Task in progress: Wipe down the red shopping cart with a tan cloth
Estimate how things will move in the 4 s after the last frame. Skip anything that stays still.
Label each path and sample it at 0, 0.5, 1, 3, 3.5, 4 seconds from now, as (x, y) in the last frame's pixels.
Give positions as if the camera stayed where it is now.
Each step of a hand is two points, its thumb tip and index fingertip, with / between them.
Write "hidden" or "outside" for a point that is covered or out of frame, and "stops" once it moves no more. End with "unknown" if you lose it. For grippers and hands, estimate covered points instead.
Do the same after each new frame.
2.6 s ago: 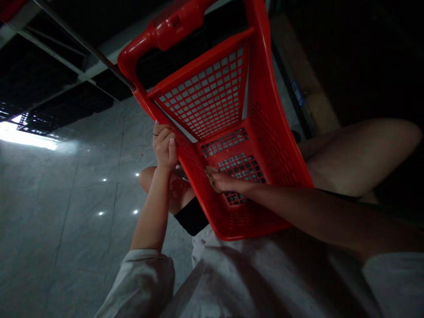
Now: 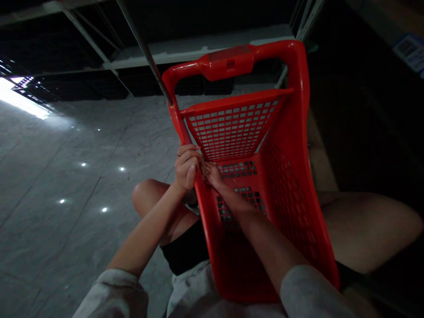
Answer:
red shopping cart: (245, 168) (242, 159) (239, 159) (242, 171) (240, 169) (240, 173)
tan cloth: (210, 179) (211, 174) (224, 238) hidden (203, 171) hidden

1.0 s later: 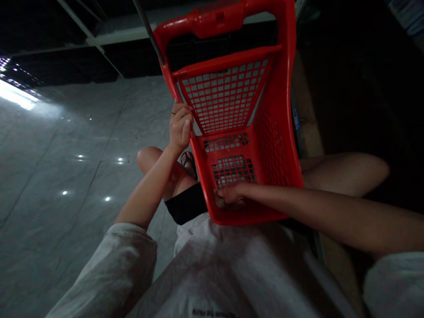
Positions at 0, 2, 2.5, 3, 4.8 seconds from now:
red shopping cart: (231, 119) (234, 132) (232, 129) (231, 133) (218, 121)
tan cloth: (220, 200) hidden (199, 141) hidden (185, 133)
left hand: (188, 121)/(192, 128) (186, 126)/(189, 138) (185, 125)/(188, 138) (184, 126)/(188, 138) (177, 130)/(179, 136)

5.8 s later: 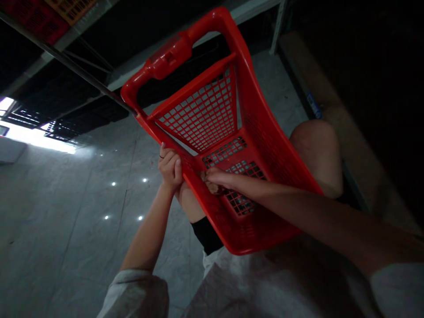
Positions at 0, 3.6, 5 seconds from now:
red shopping cart: (219, 137) (220, 149) (219, 150)
tan cloth: (210, 183) (259, 201) hidden
left hand: (178, 160)/(183, 166) (237, 223)/(231, 224) (238, 223)/(230, 226)
right hand: (204, 180)/(203, 179) (277, 211)/(271, 219) unknown

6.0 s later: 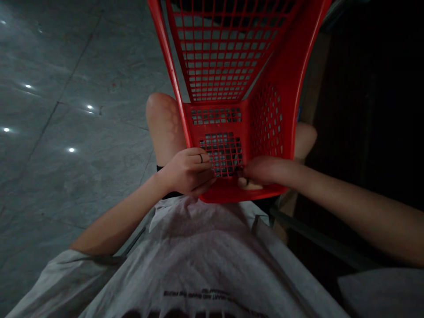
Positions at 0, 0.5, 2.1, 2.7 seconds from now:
red shopping cart: (232, 97) (232, 95) (237, 86) (241, 90)
tan cloth: (246, 183) (245, 178) (266, 149) (268, 161)
left hand: (215, 179)/(204, 180) (217, 175)/(207, 177) (270, 153)/(273, 156) (271, 161)/(274, 168)
right hand: (247, 178)/(247, 182) (256, 170)/(254, 173) (293, 122)/(286, 131) (299, 130)/(288, 138)

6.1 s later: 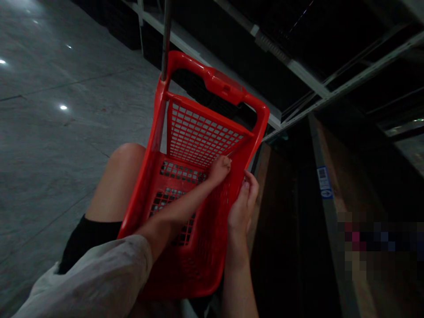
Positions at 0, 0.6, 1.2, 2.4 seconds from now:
red shopping cart: (192, 172) (193, 171) (189, 187) (192, 197)
tan cloth: (225, 167) (213, 173) (253, 135) (219, 162)
right hand: (249, 182)/(246, 173) (243, 183)/(243, 175) (237, 181)/(238, 172) (229, 193)/(235, 182)

